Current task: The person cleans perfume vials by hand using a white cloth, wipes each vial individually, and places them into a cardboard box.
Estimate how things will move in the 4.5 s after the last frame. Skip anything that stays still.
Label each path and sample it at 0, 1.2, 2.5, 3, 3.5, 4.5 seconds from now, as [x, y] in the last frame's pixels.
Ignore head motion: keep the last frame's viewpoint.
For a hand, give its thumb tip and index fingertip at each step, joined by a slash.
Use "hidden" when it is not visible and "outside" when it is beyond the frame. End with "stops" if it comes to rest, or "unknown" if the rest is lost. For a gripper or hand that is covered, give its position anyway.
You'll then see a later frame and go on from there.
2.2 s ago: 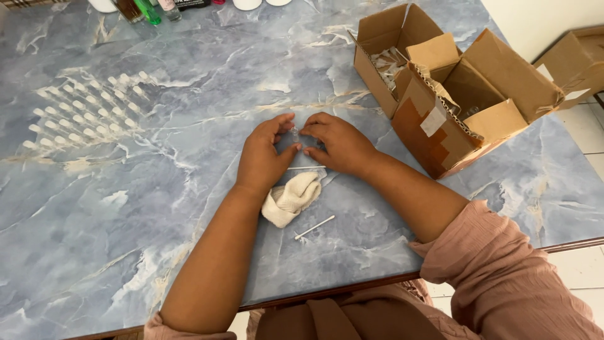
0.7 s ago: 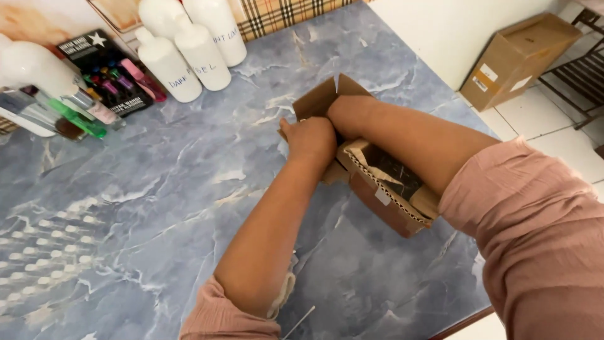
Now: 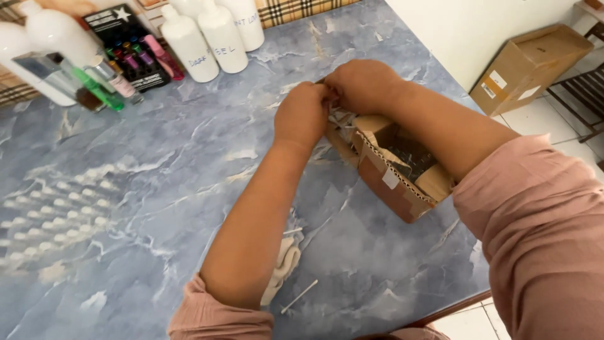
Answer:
white cloth: [283, 264] [283, 264] [283, 264] [283, 264] [283, 264] [267, 285]
white cotton swab: [293, 231] [287, 230] [263, 225] [261, 228] [260, 229] [272, 236]
white spray cap with tube: hidden [264, 235] [248, 219] [249, 221] [250, 223] [242, 219]
left hand: [323, 100]/[329, 107] [267, 238]/[270, 228] [245, 221]/[248, 212] [246, 222]/[249, 213] [249, 224]/[252, 215] [243, 221]/[245, 209]
right hand: [343, 95]/[341, 98] [285, 239]/[280, 230] [276, 228]/[276, 230] [278, 229]/[276, 231] [278, 225]/[276, 228] [265, 282]/[266, 274]

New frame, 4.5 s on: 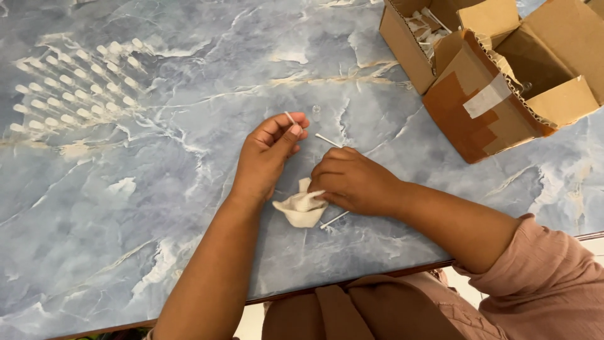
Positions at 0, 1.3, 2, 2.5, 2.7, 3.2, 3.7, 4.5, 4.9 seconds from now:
white cloth: [302, 205] [315, 183] [315, 186] [324, 180] stops
white spray cap with tube: [295, 126] hidden [298, 136] [317, 134] [319, 106] [332, 84] [320, 101] [313, 107] [310, 100]
left hand: [298, 127]/[300, 116] [319, 176]/[326, 133] [304, 138]/[300, 129] [320, 133]/[320, 125] [319, 114]/[321, 101] [316, 122]/[313, 96] [315, 122]/[318, 107] stops
right hand: [313, 197]/[314, 190] [333, 167]/[326, 166] [326, 168]/[320, 151] [324, 126]/[321, 115] [322, 99]/[325, 89] [333, 87]/[336, 77] [323, 103]/[322, 97] [318, 118]/[315, 111] [319, 122]/[308, 93]

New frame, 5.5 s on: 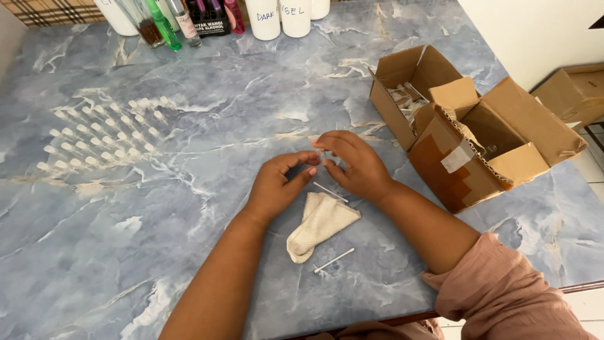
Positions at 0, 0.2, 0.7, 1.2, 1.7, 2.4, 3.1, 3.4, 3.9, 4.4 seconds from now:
clear glass vial: [320, 158] [317, 159] [320, 154] [316, 159] [317, 158] [300, 145] [312, 156] [312, 158] [308, 162] [227, 147]
white spray cap with tube: [317, 148] [314, 151] [317, 142] [313, 145] [312, 146] [312, 142] [310, 145] [310, 146] [311, 153] [231, 133]
left hand: [317, 171]/[319, 156] [316, 171]/[319, 159] [317, 170]/[318, 155] [320, 171]/[318, 159] [319, 169]/[321, 158] [298, 154]/[285, 138] [316, 168]/[311, 152] [314, 169]/[310, 152] [306, 169]/[303, 153] [228, 153]/[228, 135]
right hand: [324, 158]/[314, 144] [321, 160]/[310, 148] [318, 164]/[317, 140] [316, 165]/[311, 145] [316, 164]/[310, 146] [319, 160]/[318, 140] [316, 164]/[309, 143] [313, 170]/[312, 138] [315, 162]/[315, 148] [233, 145]/[232, 130]

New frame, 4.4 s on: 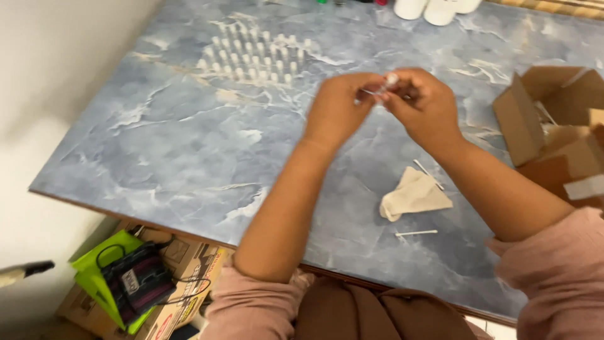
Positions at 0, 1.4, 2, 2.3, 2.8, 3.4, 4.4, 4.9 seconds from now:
clear glass vial: [383, 90] [198, 82] stops
white spray cap with tube: [391, 79] [196, 76] stops
left hand: [373, 97]/[384, 81] [201, 93]/[196, 79] [204, 96]/[191, 77] [211, 94]/[189, 73] [161, 73]/[162, 78] [411, 132]/[410, 103] [434, 156]/[435, 136] [431, 153]/[434, 130]
right hand: [383, 91]/[390, 78] [210, 102]/[203, 79] [215, 97]/[209, 81] [215, 100]/[208, 91] [281, 141]/[276, 126] [434, 160]/[432, 151] [435, 164]/[434, 158] [439, 164]/[434, 156]

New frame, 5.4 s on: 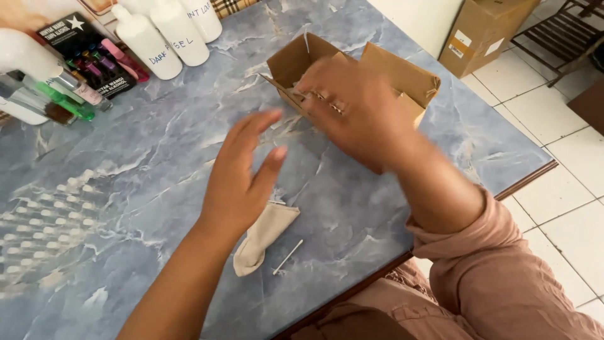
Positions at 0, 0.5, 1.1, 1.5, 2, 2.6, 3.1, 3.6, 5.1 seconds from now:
white cotton swab: [277, 202] [277, 202] [277, 202] [277, 202] [277, 202] [277, 202] [277, 202] [260, 191] [241, 180]
clear glass vial: hidden hidden hidden [342, 106] [285, 160] [240, 203] [224, 189] [223, 181] [231, 185]
left hand: [282, 147]/[281, 115] [344, 120]/[342, 97] [347, 97]/[350, 79] [342, 116]/[344, 77] [271, 186]/[261, 160] [245, 212]/[228, 192] [236, 193]/[230, 178] [229, 189]/[226, 175] [233, 192]/[233, 180]
right hand: [309, 99]/[300, 87] [365, 115]/[370, 122] [361, 88]/[365, 86] [339, 110]/[339, 96] [281, 191]/[262, 185] [257, 205]/[229, 194] [254, 185]/[247, 178] [275, 190]/[279, 185] [256, 173]/[261, 175]

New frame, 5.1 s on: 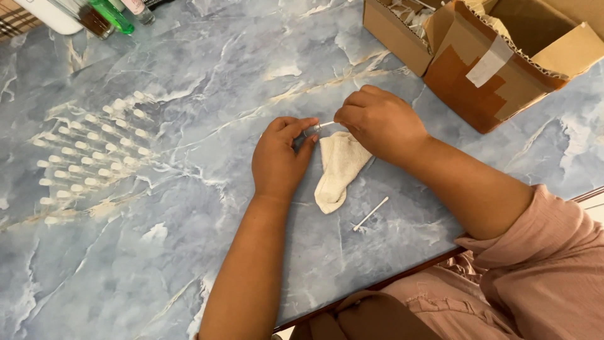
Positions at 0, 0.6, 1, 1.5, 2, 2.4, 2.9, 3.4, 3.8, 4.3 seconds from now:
clear glass vial: [311, 129] [315, 132] [315, 131] [315, 132] [314, 131] [316, 129] [314, 123] [317, 127] [323, 138] [329, 132]
left hand: [312, 138]/[314, 123] [316, 139]/[319, 124] [314, 139]/[319, 123] [314, 139]/[318, 122] [315, 138]/[320, 122] [318, 137]/[320, 122] [311, 122]/[316, 111] [313, 127]/[318, 119] [323, 141]/[328, 129] [330, 131]/[333, 122]
right hand: [342, 117]/[347, 120] [334, 123]/[338, 125] [334, 123]/[339, 123] [335, 126]/[338, 123] [340, 121]/[344, 118] [340, 121]/[343, 118] [338, 117]/[342, 116] [338, 120]/[343, 119] [345, 125]/[353, 123] [350, 119]/[363, 125]

